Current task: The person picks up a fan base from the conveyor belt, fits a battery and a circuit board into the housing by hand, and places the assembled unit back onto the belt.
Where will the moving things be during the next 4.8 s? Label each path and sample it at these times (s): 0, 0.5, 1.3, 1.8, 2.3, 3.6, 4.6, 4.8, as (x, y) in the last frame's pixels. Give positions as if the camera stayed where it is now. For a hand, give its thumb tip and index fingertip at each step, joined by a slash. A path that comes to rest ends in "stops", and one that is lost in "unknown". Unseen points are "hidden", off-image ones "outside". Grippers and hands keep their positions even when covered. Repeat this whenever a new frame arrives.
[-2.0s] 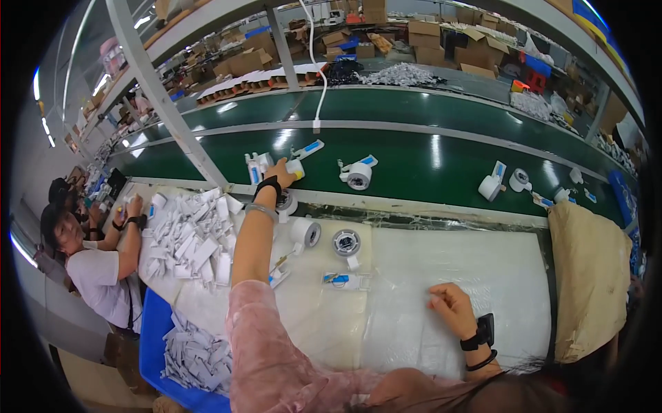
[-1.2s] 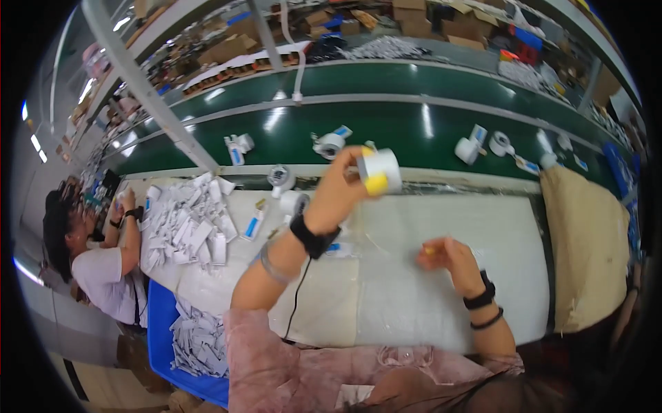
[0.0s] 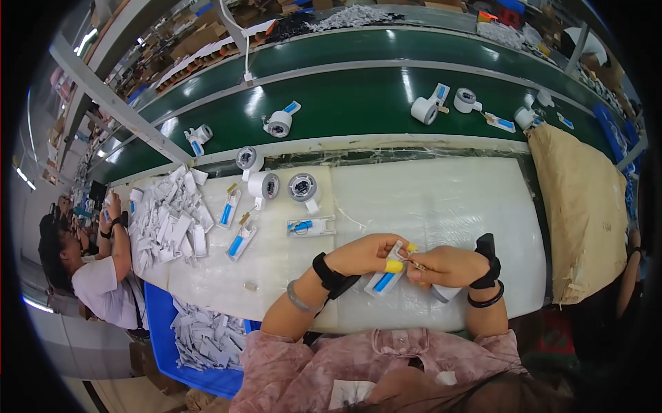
white mini fan with blue battery: (403, 274) (407, 249) (393, 235) (395, 233) (394, 233) (363, 226) (258, 94) (258, 94)
white mini fan with blue battery: (281, 121) (281, 121) (281, 121) (281, 121) (281, 121) (281, 121) (222, 123) (236, 109)
left hand: (401, 271)/(415, 250) (388, 241)/(392, 223) (384, 249)/(395, 225) (384, 255)/(400, 228) (398, 248)/(402, 224) (349, 190)/(363, 187) (226, 128)/(217, 126) (241, 109)/(240, 104)
right hand: (412, 280)/(412, 277) (414, 258)/(405, 248) (408, 245)/(407, 238) (407, 247)/(406, 240) (407, 245)/(408, 239) (423, 228)/(424, 214) (408, 226)/(407, 219) (411, 226)/(409, 220)

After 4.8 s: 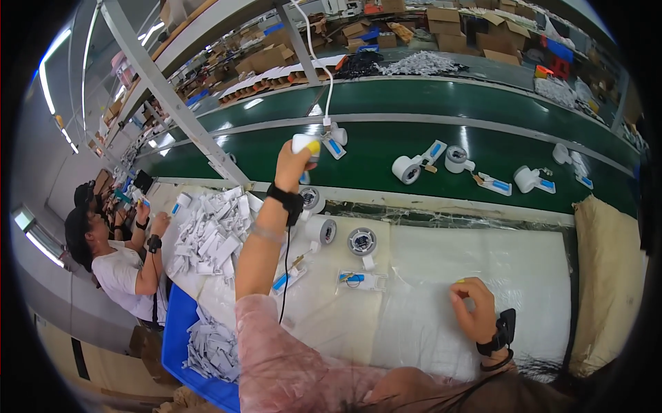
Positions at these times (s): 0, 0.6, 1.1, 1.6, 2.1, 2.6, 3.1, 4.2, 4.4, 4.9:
white mini fan with blue battery: (305, 150) (482, 321) (459, 333) (443, 317) (474, 310) (479, 309) (475, 307) (473, 308) (475, 309) (470, 308)
left hand: (309, 150)/(308, 143) (441, 324)/(456, 291) (429, 314)/(438, 284) (425, 316)/(431, 298) (456, 305)/(463, 293) (455, 320)/(468, 301) (456, 322)/(468, 301) (466, 314)/(473, 298) (465, 315)/(473, 298) (464, 316)/(471, 305)
right hand: (455, 296)/(454, 290) (469, 284)/(461, 275) (454, 319)/(440, 312) (453, 315)/(457, 309) (478, 311)/(483, 302) (474, 319)/(478, 313) (472, 319)/(475, 313) (473, 314)/(476, 309) (471, 318)/(475, 312) (468, 317)/(471, 312)

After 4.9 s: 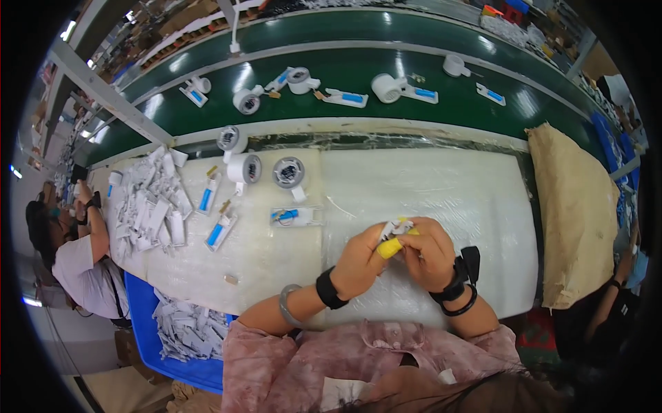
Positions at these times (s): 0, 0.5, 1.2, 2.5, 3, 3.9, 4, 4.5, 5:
white mini fan with blue battery: (395, 231) (398, 237) (397, 238) (161, 105) stops
white mini fan with blue battery: (252, 97) (252, 97) (252, 97) (252, 97) (185, 101) (412, 252) (417, 249) (405, 258) (391, 250)
left hand: (396, 241)/(404, 229) (397, 244)/(404, 239) (401, 248)/(405, 238) (208, 121)/(196, 115) (231, 100)/(219, 100) (383, 255)/(390, 232) (377, 239)/(386, 197) (390, 264)/(401, 238) (376, 242)/(383, 217)
right hand: (401, 242)/(401, 237) (403, 244)/(405, 240) (407, 244)/(408, 241) (404, 236)/(403, 225) (416, 234)/(412, 228) (428, 208)/(409, 229) (419, 225)/(408, 249) (425, 251)/(404, 274) (422, 258)/(401, 261)

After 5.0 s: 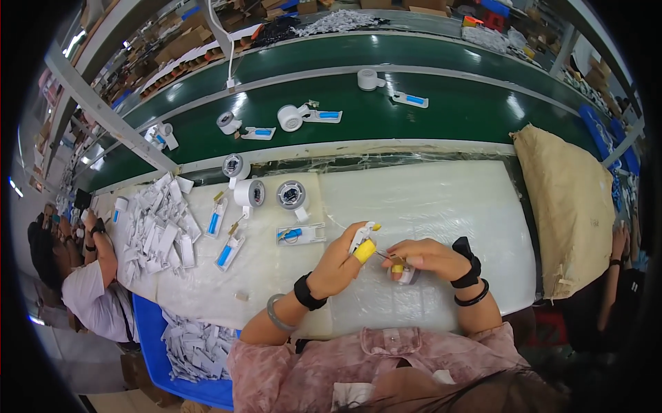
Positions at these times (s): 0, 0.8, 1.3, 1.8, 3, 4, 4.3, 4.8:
white mini fan with blue battery: (381, 256) (378, 241) (379, 243) (380, 243) (385, 239) (390, 232) (378, 244) (310, 87)
left hand: (367, 250)/(372, 228) (372, 254)/(378, 234) (370, 260)/(381, 236) (371, 244)/(381, 233) (376, 265)/(382, 236) (381, 254)/(387, 242) (368, 225)/(379, 219) (339, 117)/(330, 109)
right hand: (409, 261)/(391, 266) (398, 248)/(400, 240) (395, 256)/(397, 250) (397, 244)/(400, 232) (393, 255)/(395, 247) (391, 257)/(394, 249) (403, 246)/(402, 234) (400, 241)/(397, 234)

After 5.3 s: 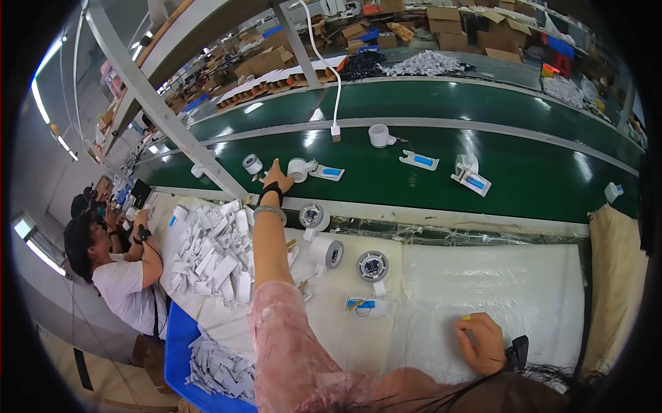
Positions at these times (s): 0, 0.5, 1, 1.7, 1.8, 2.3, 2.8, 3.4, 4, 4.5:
white mini fan with blue battery: (254, 165) (257, 166) (258, 168) (258, 168) (258, 168) (258, 168) (336, 178) (446, 336) stops
white mini fan with blue battery: (301, 169) (301, 169) (292, 163) (298, 162) (293, 162) (296, 163) (341, 146) (464, 304) stops
white mini fan with blue battery: (385, 138) (385, 138) (385, 138) (385, 138) (385, 138) (385, 138) (385, 138) (385, 138) (333, 141) (484, 259)
left hand: (287, 176)/(277, 160) (276, 184)/(271, 174) (289, 165)/(268, 165) (299, 172)/(283, 161) (298, 171)/(281, 163) (299, 173)/(283, 163) (329, 162)/(320, 149) (405, 230)/(410, 212) (347, 129)/(346, 129) (455, 244)/(463, 236)
right hand: (461, 332)/(461, 325) (462, 334)/(462, 327) (458, 337)/(458, 330) (460, 337)/(460, 333) (459, 337)/(460, 332) (460, 340)/(459, 335) (459, 339)/(459, 334) (489, 326)/(488, 320) (475, 332)/(474, 326) (499, 310)/(511, 294)

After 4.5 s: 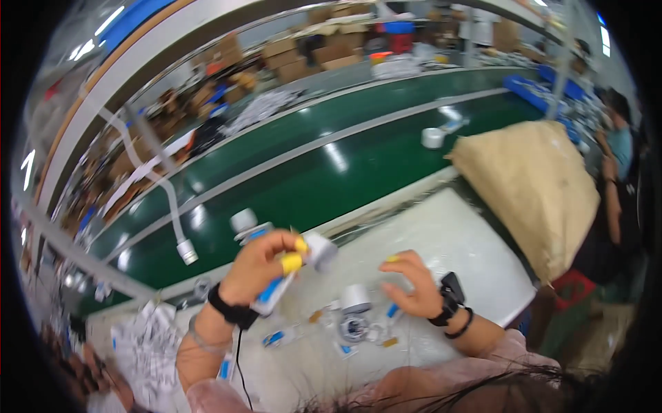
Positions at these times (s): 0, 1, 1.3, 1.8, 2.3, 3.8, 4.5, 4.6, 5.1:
white mini fan with blue battery: (302, 263) (409, 323) (411, 323) (412, 326) (350, 314) (351, 332) (350, 331) (352, 329) (328, 283)
left hand: (299, 260)/(304, 250) (345, 321)/(350, 308) (358, 335)/(368, 322) (341, 329)/(344, 315) (318, 326)/(317, 316) (366, 332)/(364, 303) (368, 327)/(365, 307) (368, 326)/(367, 307) (293, 248)/(304, 241)
right hand: (386, 286)/(386, 269) (373, 293)/(372, 279) (378, 297)/(374, 286) (378, 327)/(369, 324) (369, 308)/(370, 304) (379, 321)/(378, 317) (379, 320)/(377, 315) (378, 320)/(378, 316) (387, 300)/(383, 288)

